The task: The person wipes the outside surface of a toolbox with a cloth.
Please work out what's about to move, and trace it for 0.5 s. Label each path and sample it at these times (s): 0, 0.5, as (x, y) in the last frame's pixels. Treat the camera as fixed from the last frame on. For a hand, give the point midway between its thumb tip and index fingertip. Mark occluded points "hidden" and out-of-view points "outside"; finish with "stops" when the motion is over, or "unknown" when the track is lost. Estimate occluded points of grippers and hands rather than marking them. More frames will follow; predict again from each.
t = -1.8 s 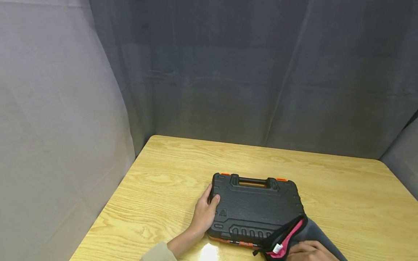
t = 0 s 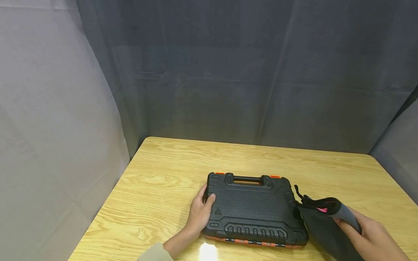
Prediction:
gray and pink cloth with black trim: (330, 223) (323, 208)
left hand: (216, 186) (219, 174)
right hand: (337, 210) (326, 194)

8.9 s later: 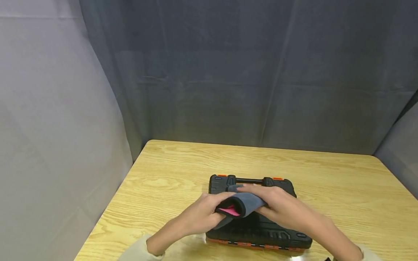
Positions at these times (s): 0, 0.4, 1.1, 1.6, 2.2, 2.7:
gray and pink cloth with black trim: hidden (248, 202) (292, 183) (316, 181) (329, 200) (334, 219)

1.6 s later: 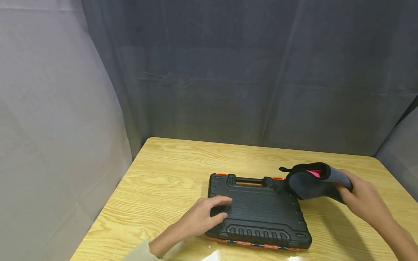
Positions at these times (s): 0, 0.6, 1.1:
gray and pink cloth with black trim: (317, 181) (329, 201) (334, 219)
left hand: (236, 206) (240, 201) (245, 189)
right hand: (336, 176) (345, 196) (339, 227)

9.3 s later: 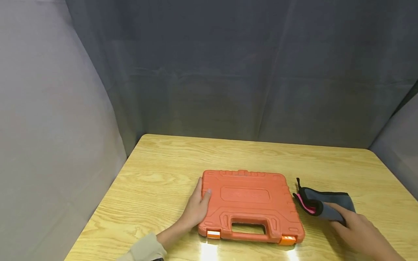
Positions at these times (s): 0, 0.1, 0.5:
gray and pink cloth with black trim: (325, 205) (324, 204) (314, 193)
right hand: (328, 210) (327, 206) (316, 188)

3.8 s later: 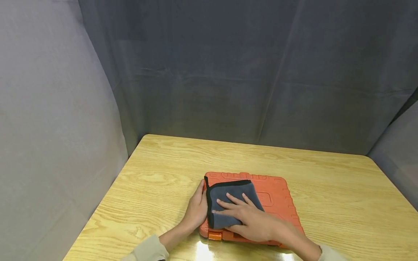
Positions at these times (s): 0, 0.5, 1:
gray and pink cloth with black trim: (234, 204) (239, 206) (246, 187)
right hand: (223, 216) (232, 217) (237, 194)

